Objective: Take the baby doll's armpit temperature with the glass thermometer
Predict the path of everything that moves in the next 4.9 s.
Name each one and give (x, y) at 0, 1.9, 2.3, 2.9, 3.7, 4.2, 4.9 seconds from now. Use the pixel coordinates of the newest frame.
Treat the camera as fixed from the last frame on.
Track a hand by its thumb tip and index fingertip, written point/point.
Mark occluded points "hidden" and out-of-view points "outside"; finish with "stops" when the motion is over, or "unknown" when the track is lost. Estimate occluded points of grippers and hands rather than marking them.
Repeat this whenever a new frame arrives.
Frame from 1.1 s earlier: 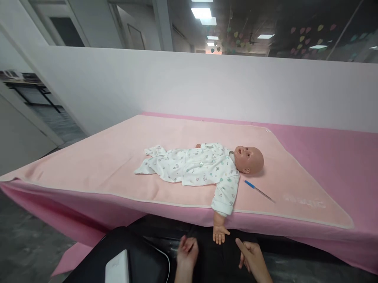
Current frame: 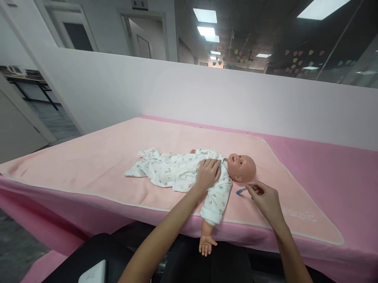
glass thermometer with blue cap: (249, 188) hidden hidden (248, 199) stops
left hand: (220, 167)/(222, 162) (220, 171)/(223, 169) (220, 171)/(223, 168) (222, 170)/(222, 167) (215, 166)/(217, 163) (213, 164)/(216, 163) (209, 169)/(213, 166)

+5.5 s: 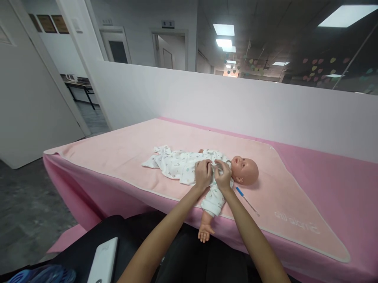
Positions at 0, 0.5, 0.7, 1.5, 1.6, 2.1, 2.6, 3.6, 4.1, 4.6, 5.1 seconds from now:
left hand: (209, 164)/(212, 165) (211, 166)/(214, 164) (212, 166)/(215, 164) (209, 163)/(211, 161) (208, 163)/(211, 161) (209, 166)/(211, 163) (209, 164)/(208, 160) (197, 162)/(197, 165) (197, 166)/(198, 166) stops

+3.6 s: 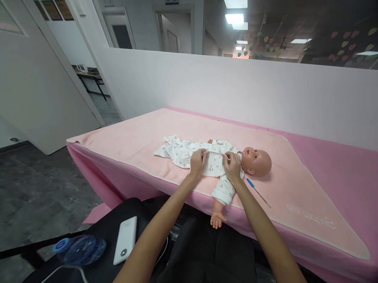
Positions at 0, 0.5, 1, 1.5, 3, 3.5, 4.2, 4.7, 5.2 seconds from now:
glass thermometer with blue cap: (259, 193) (259, 193) (259, 193) (259, 193) (259, 193) (248, 160) hidden hidden hidden
left hand: (206, 152)/(207, 154) (206, 156)/(207, 156) (208, 158)/(210, 154) (207, 157)/(209, 155) (232, 159)/(231, 156) (221, 135)/(221, 138) (229, 136)/(229, 138) (203, 146)/(204, 148) (227, 128)/(225, 132)
right hand: (225, 155)/(224, 156) (225, 155)/(224, 156) (225, 155)/(223, 157) (225, 155)/(223, 156) (266, 199)/(263, 198) (258, 166)/(255, 167) (231, 138)/(231, 141) (241, 152)/(238, 156) (261, 146)/(254, 149)

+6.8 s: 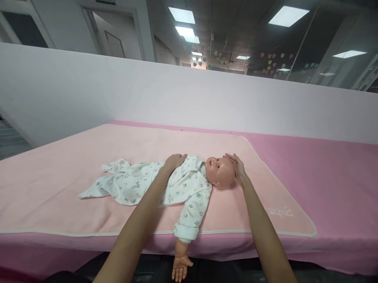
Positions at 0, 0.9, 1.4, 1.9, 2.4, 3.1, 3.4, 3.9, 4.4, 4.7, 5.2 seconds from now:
glass thermometer with blue cap: hidden hidden hidden hidden hidden (215, 118) (208, 118) (207, 119) (204, 120) (199, 130) (231, 202)
left hand: (186, 155)/(184, 162) (193, 158)/(194, 154) (198, 159)/(200, 159) (188, 151)/(188, 158) (186, 152)/(187, 156) (198, 163)/(199, 165) (198, 163)/(199, 164) (198, 163)/(199, 163) (198, 162)/(199, 163) (198, 165)/(199, 164) (198, 167)/(200, 165)
right hand: (231, 154)/(224, 156) (228, 158)/(218, 163) (228, 159)/(219, 162) (228, 155)/(226, 156) (193, 161)/(193, 157) (239, 123)/(235, 126) (233, 124)/(232, 123) (232, 124)/(234, 118) (230, 126)/(232, 118) (228, 134)/(228, 127) (246, 206)/(245, 202)

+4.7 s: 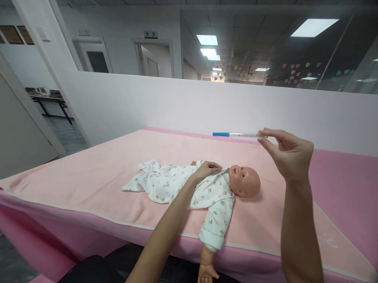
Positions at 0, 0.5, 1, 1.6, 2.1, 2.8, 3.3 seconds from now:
glass thermometer with blue cap: (237, 134) (256, 213) stops
left hand: (222, 170)/(222, 169) (222, 171)/(223, 170) (220, 170)/(221, 169) (220, 173)/(220, 172) (220, 177)/(221, 173) (220, 175)/(222, 173) (219, 174)/(220, 169)
right hand: (262, 140)/(263, 133) (273, 220)/(271, 216) (230, 186)/(224, 180) (222, 176)/(219, 171) (222, 176)/(221, 170) (222, 176)/(221, 171) (221, 178)/(216, 172)

